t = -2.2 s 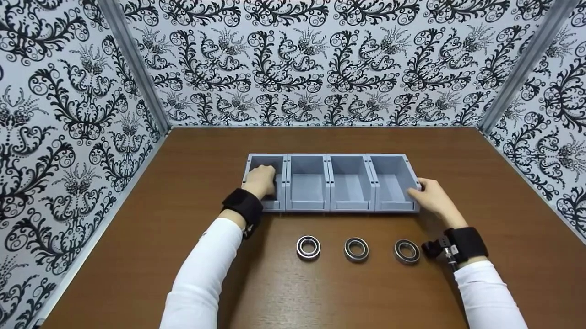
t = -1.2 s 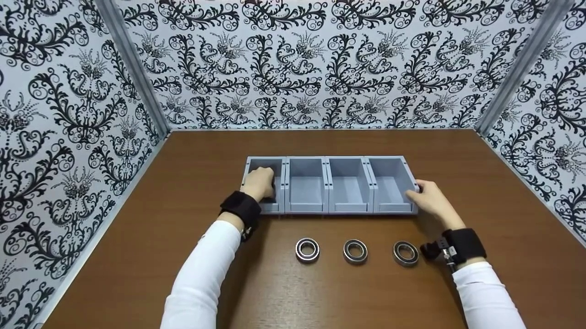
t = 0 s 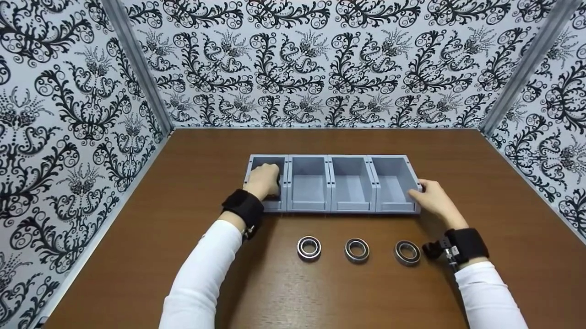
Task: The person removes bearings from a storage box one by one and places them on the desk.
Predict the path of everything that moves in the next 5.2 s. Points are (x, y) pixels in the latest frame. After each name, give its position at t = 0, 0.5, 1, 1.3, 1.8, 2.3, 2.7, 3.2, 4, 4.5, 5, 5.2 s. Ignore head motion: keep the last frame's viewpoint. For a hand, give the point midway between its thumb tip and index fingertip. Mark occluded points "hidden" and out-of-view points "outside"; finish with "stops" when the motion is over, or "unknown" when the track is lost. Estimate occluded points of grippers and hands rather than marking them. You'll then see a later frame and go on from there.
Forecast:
dark metal ring bearing: (278, 183) (276, 180) (275, 179) (274, 180) (274, 179) (274, 177) (274, 173) (274, 172) (273, 171) (273, 171) (272, 176) (271, 177)

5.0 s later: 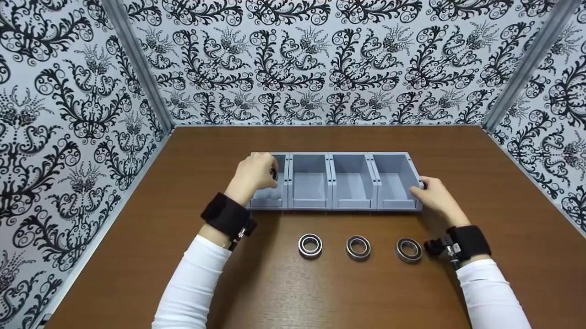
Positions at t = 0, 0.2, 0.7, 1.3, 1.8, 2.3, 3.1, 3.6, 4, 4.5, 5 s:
dark metal ring bearing: (273, 174) (271, 175) (269, 180) (268, 188) (267, 195) (266, 202) (264, 213) (264, 221) (263, 227) (263, 231) (264, 235)
left hand: (277, 181) (275, 182) (273, 186) (273, 194) (271, 200) (270, 207) (268, 221) (268, 229) (268, 234) (269, 237) (269, 241)

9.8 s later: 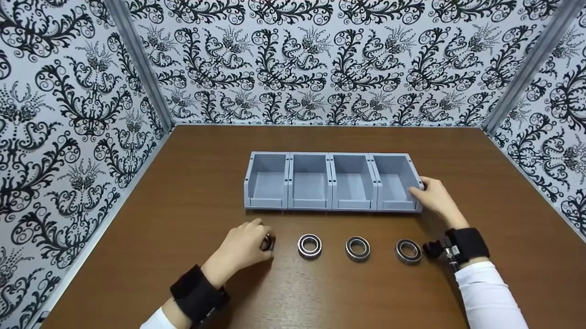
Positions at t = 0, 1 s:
left hand: (272, 251) (273, 224)

